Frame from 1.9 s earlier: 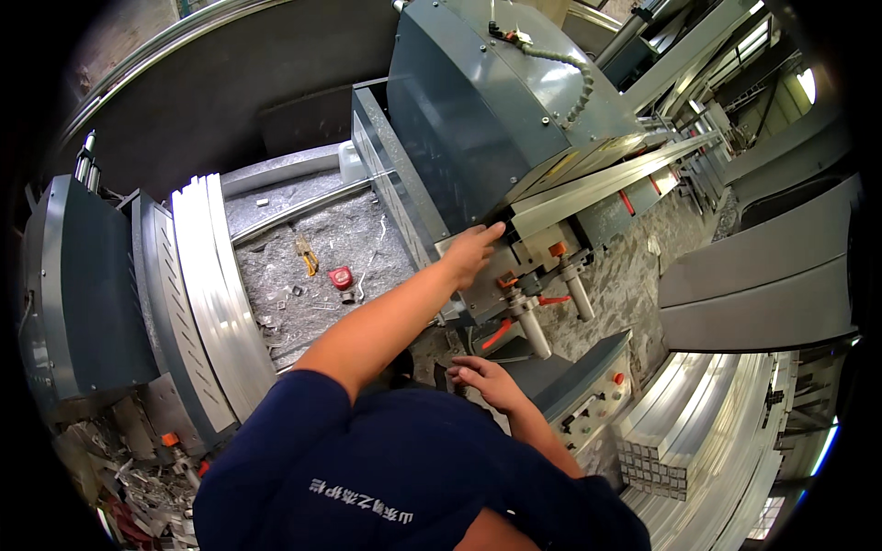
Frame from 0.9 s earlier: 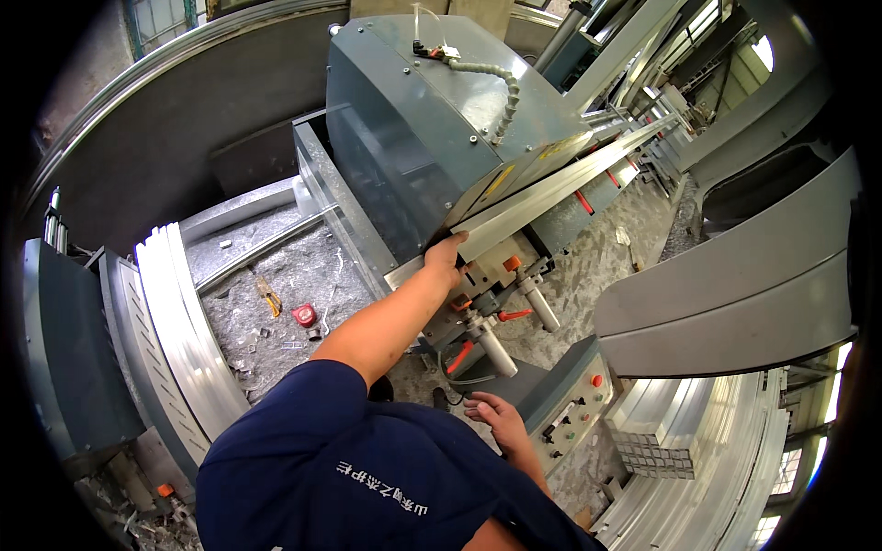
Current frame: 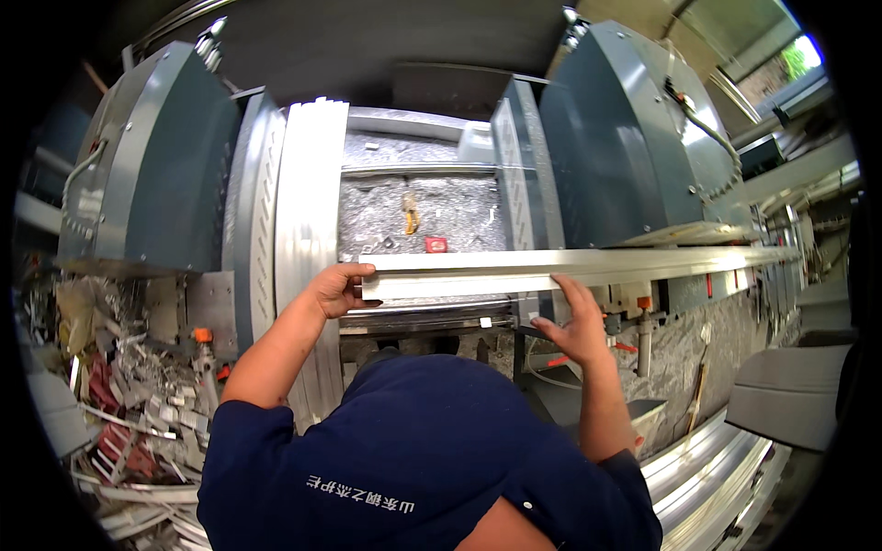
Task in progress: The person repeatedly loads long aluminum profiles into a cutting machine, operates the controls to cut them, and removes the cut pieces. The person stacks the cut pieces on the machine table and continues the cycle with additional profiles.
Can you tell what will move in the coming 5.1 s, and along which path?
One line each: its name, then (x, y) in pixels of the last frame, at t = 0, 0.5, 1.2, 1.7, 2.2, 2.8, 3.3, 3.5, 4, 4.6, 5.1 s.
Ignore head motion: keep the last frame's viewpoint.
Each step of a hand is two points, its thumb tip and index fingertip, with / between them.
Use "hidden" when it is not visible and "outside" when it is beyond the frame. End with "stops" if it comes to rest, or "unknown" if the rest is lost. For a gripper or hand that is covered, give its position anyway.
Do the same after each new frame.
pair of long aluminum profiles: (586, 267) (510, 270) (479, 277) (305, 308) (304, 296) (332, 305) (313, 299) (319, 303) (333, 301) (287, 298) (288, 301)
left hand: (371, 267)/(377, 269) (351, 301)/(340, 287) (450, 286)/(455, 270) (286, 296)/(305, 274) (295, 330)/(297, 343) (196, 277)/(191, 275) (145, 303)/(146, 308) (293, 358)/(295, 339) (329, 295)/(337, 279) (279, 289)/(297, 271) (281, 289)/(298, 270)
right hand: (540, 322)/(557, 276) (545, 293)/(528, 251) (529, 283)/(516, 262) (379, 295)/(385, 275) (359, 295)/(368, 262) (346, 305)/(359, 272) (349, 304)/(357, 277) (349, 296)/(354, 277) (403, 289)/(403, 280) (355, 282)/(359, 273) (367, 290)/(367, 241)

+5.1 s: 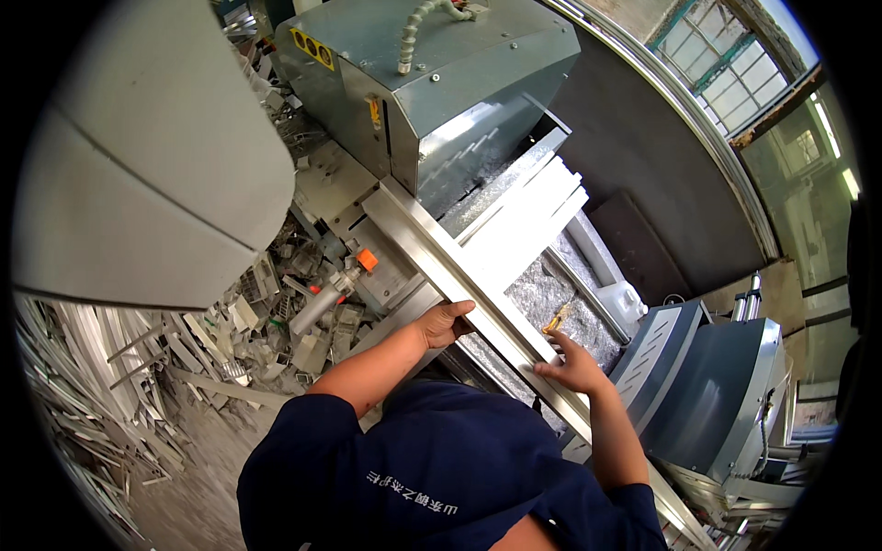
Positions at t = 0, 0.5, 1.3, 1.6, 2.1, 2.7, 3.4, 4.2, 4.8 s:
pair of long aluminum profiles: (517, 344) (555, 393) (617, 456) (629, 445) (632, 444) (633, 441) (632, 443) (602, 416) (596, 409)
left hand: (472, 303)/(487, 298) (459, 322)/(472, 334) (546, 405)/(586, 372) (551, 390)/(587, 360) (555, 387)/(591, 357) (585, 374)/(579, 353) (591, 385)/(592, 360) (592, 393)/(584, 371) (593, 394)/(585, 371)
right hand: (535, 370)/(554, 332) (544, 409)/(586, 386) outside outside outside outside outside outside outside

